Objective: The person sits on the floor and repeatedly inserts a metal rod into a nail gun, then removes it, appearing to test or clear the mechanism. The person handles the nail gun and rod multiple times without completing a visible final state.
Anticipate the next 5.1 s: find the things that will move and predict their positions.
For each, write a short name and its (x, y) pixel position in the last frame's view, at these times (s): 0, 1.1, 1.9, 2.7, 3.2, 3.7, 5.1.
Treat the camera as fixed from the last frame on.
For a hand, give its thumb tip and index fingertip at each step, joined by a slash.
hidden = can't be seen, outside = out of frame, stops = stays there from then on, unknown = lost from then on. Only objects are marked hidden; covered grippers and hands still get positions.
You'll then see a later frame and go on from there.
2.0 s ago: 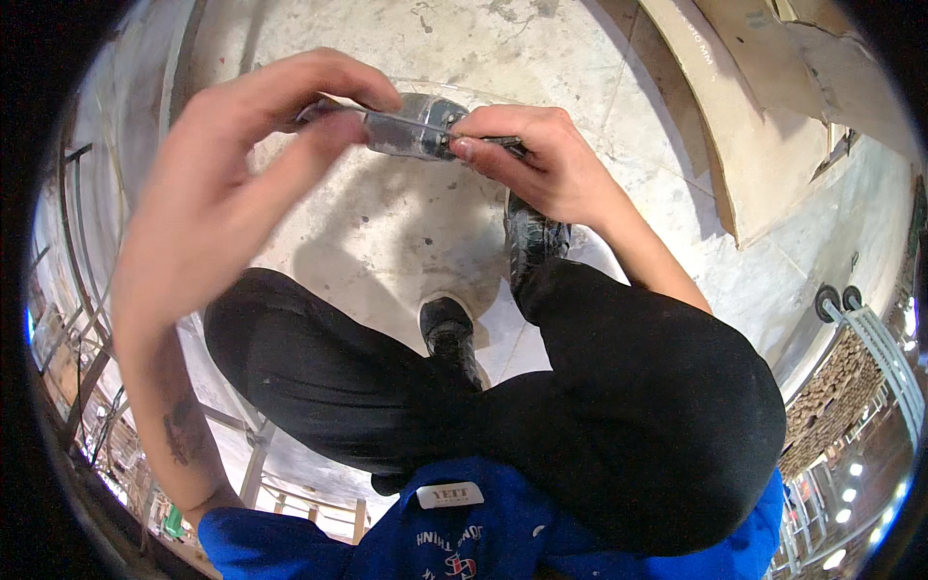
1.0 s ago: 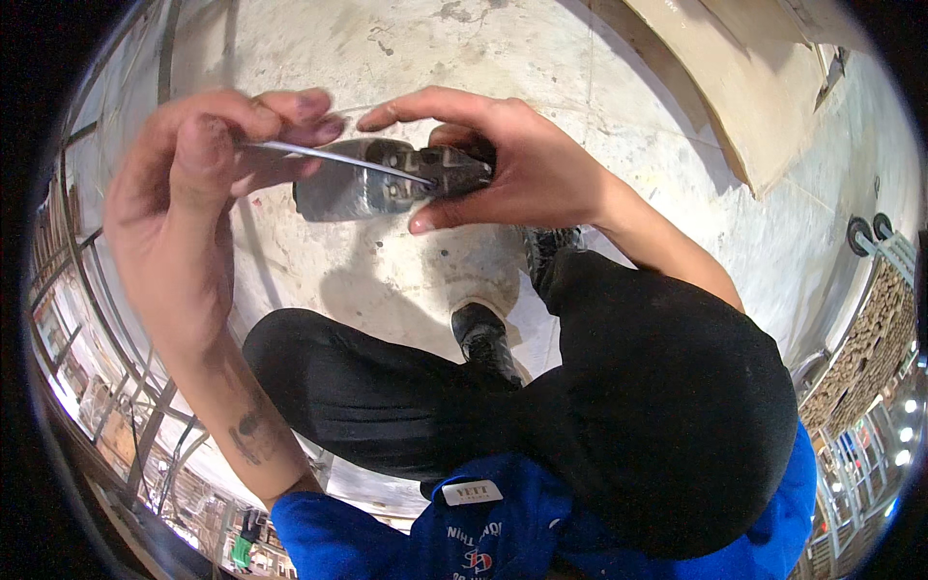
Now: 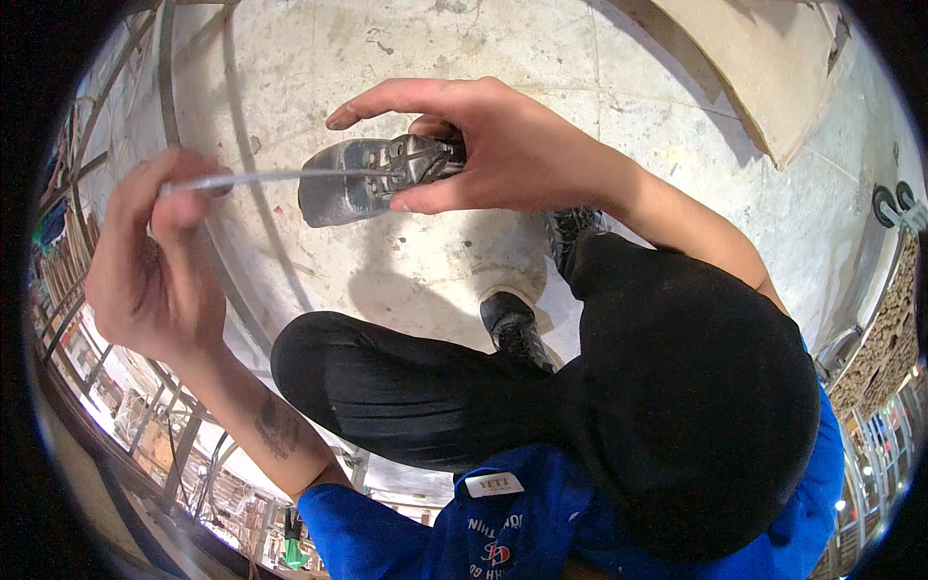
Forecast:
grey pneumatic nail gun: (377, 177) (399, 140) (403, 133) (414, 121) (441, 117) (450, 113) (478, 148)
L-shaped metal hex key: (276, 175) hidden (304, 84) (315, 54) (363, 32) (249, 35) hidden
small dark metal nose plate: (426, 158) (465, 107) (454, 106) (453, 101) (469, 94) (502, 71) (475, 120)
left hand: (190, 186)/(183, 152) (222, 62)/(228, 54) (241, 99)/(271, 58) (338, 71)/(335, 46) (387, 41)/(387, 20) (294, 43)/(300, 47) (467, 90)/(442, 111)
right hand: (399, 199)/(351, 124) (425, 170)/(408, 99) (425, 150)/(392, 86) (412, 144)/(395, 67) (428, 140)/(416, 63) (456, 121)/(447, 69) (454, 148)/(448, 120)

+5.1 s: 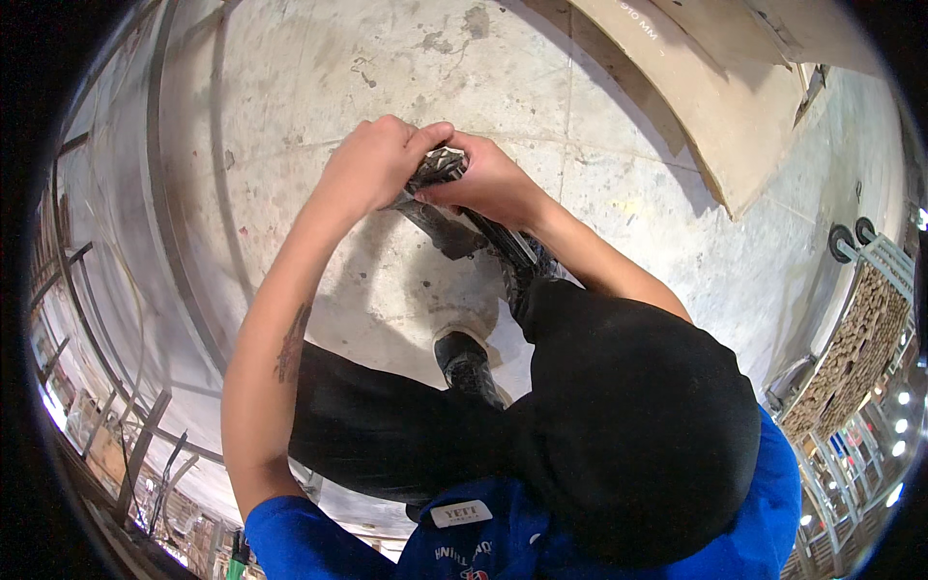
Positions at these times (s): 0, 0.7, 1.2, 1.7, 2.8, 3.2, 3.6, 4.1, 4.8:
grey pneumatic nail gun: (442, 196) (437, 193) (439, 172) (446, 175) (510, 105) (531, 104) (546, 119) (573, 109) (521, 136)
small dark metal nose plate: (441, 165) (451, 155) (472, 134) (478, 131) (457, 77) (449, 57) stops
silver strip of nails: hidden hidden hidden hidden hidden hidden hidden (529, 69) (460, 113)
left hand: (438, 138)/(410, 155) (441, 138)/(419, 151) (394, 80)/(381, 77) (433, 177)/(417, 145) (492, 166)/(467, 143) (498, 192)/(448, 125) (493, 200)/(461, 184) (453, 208)/(420, 224) (461, 135)/(457, 136)
right hand: (419, 195)/(416, 165) (420, 187)/(418, 157) (439, 158)/(437, 130) (451, 154)/(437, 134) (551, 73)/(511, 84) (542, 97)/(542, 99) (547, 120)/(550, 119) (576, 107)/(579, 109) (525, 144)/(529, 145)

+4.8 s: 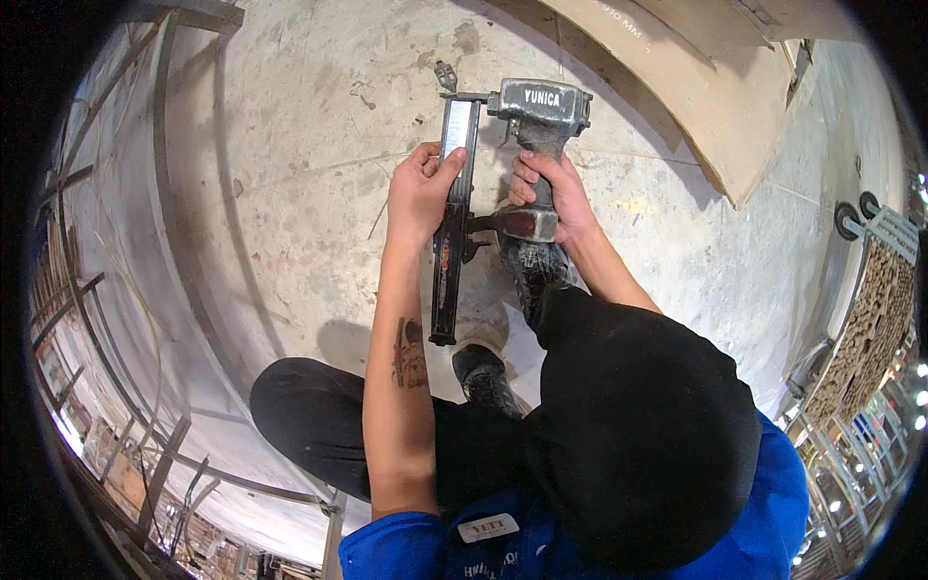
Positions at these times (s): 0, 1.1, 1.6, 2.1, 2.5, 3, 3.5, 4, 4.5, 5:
grey pneumatic nail gun: (519, 145) (361, 185) (479, 116) (554, 90) (571, 164) (563, 157) (575, 154) (599, 170) (592, 174) (596, 205)
silver strip of nails: (458, 128) hidden (407, 218) stops
left hand: (461, 148)/(457, 151) (383, 171)/(398, 157) (394, 200)/(391, 208) (358, 132)/(346, 92) (343, 179)/(288, 121) (350, 212)/(351, 163) (341, 174)/(344, 171) (402, 160)/(391, 155) (470, 108)/(474, 95) (454, 130)/(451, 123)
right hand: (523, 152)/(527, 153) (370, 236)/(369, 136) (498, 136)/(487, 118) (562, 171)/(535, 135) (548, 221)/(543, 201) (553, 220)/(531, 189) (564, 206)/(538, 170) (603, 170)/(589, 148) (577, 214)/(566, 194) (562, 234)/(562, 208)

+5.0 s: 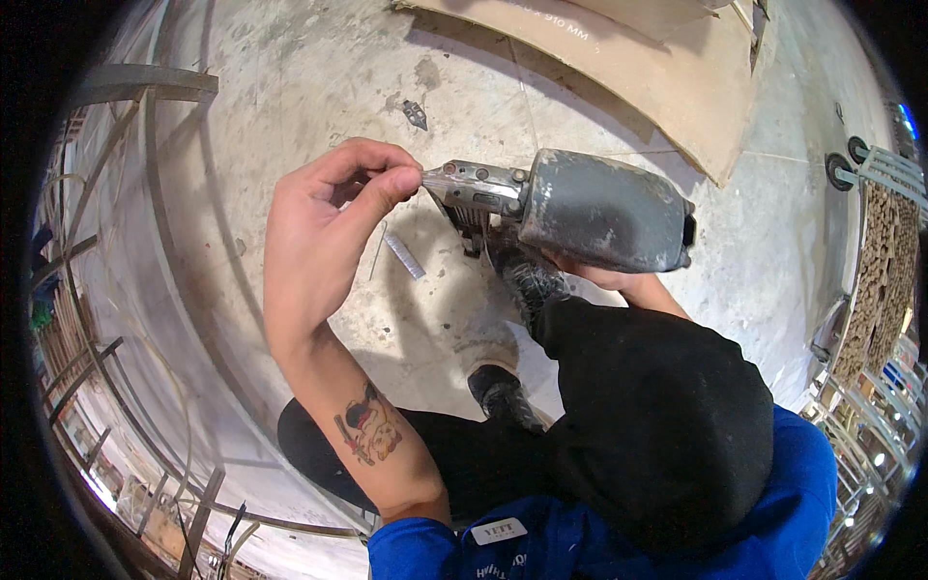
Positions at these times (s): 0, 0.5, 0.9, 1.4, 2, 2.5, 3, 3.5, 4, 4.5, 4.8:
grey pneumatic nail gun: (573, 215) (555, 226) (536, 218) (508, 225) (486, 214) (485, 217) (489, 227) (405, 208) hidden hidden hidden
left hand: (411, 177)/(410, 170) (392, 149)/(370, 139) (347, 127)/(338, 119) (310, 193)/(296, 163) (277, 182)/(275, 156) (269, 180)/(260, 150) (289, 233)/(254, 199) unknown
right hand: (545, 248)/(541, 224) (527, 223)/(515, 183) (538, 203)/(521, 169) (522, 202)/(506, 186) (502, 191)/(472, 166) (484, 202)/(465, 164) (495, 219)/(473, 191) (470, 159)/(354, 103) unknown

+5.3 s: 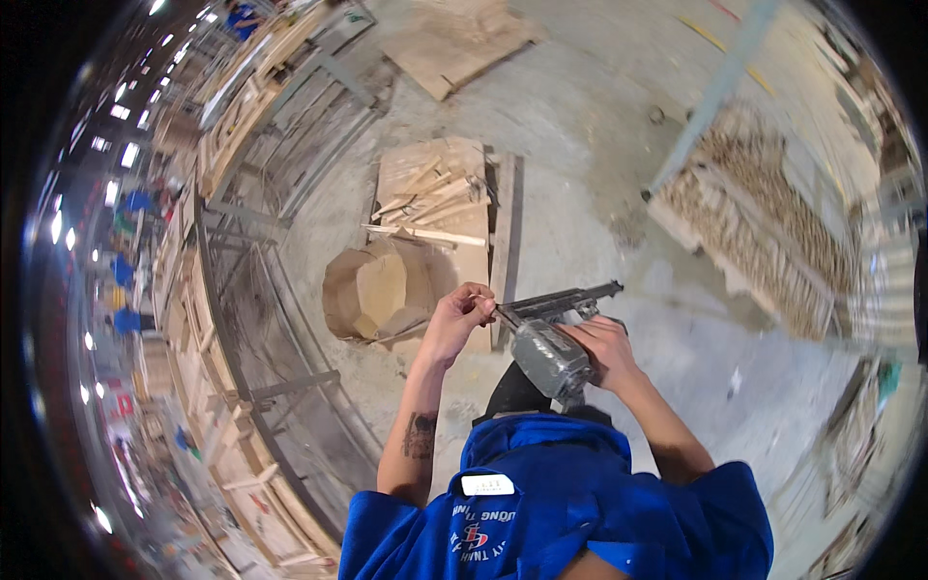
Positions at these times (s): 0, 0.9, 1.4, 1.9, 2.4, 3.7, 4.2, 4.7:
grey pneumatic nail gun: (551, 345) (493, 16) outside outside outside (285, 3) (263, 20) (258, 51)
air hose with metal coupler: hidden hidden hidden hidden hidden (278, 33) (239, 27) (273, 40)
left hand: (495, 306)/(493, 302) (450, 7)/(447, 6) outside outside outside (280, 31)/(278, 33) (239, 26)/(236, 31) (272, 39)/(273, 43)
right hand: (570, 361)/(558, 328) (507, 21)/(495, 11) outside outside outside (286, 1)/(285, 4) (263, 20)/(261, 24) (257, 52)/(258, 52)

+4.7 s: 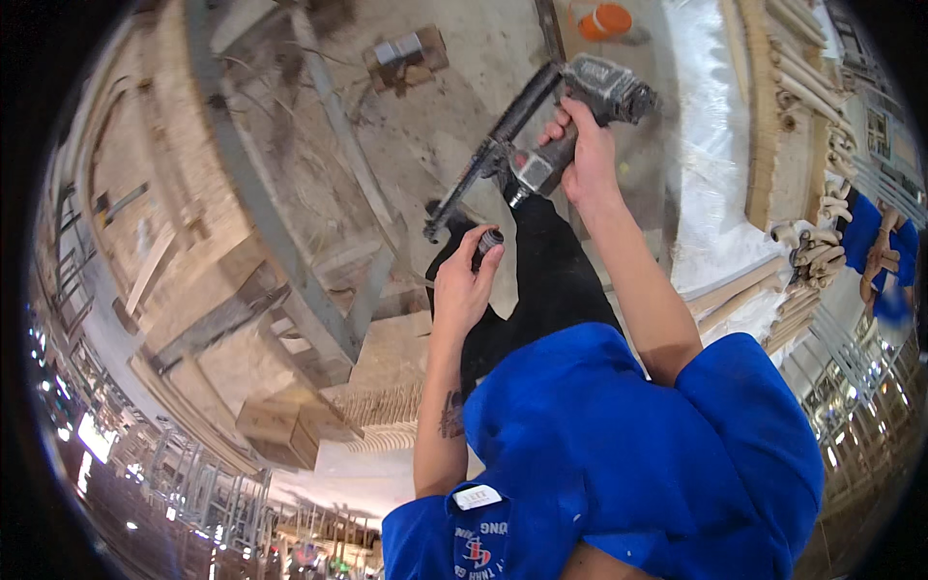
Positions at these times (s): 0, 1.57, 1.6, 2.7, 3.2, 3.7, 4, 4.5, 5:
grey pneumatic nail gun: (566, 116) (532, 109) (531, 108) (533, 119) (537, 142) (513, 172) (511, 170) (511, 170) (512, 178)
air hose with metal coupler: (487, 244) (492, 180) (491, 180) (493, 181) (474, 198) (474, 212) (474, 211) (472, 216) (471, 221)
left hand: (498, 249)/(489, 228) (506, 179)/(495, 178) (505, 178)/(494, 177) (505, 181)/(494, 179) (509, 199)/(500, 189) (504, 223)/(500, 208) (501, 226)/(498, 215) (500, 231)/(494, 217) (501, 233)/(496, 223)
right hand: (568, 104)/(570, 113) (519, 107)/(519, 103) (518, 106)/(518, 103) (523, 113)/(525, 108) (510, 151)/(513, 147) (485, 193)/(498, 176) (490, 193)/(501, 171) (489, 188)/(499, 177) (487, 195)/(494, 183)

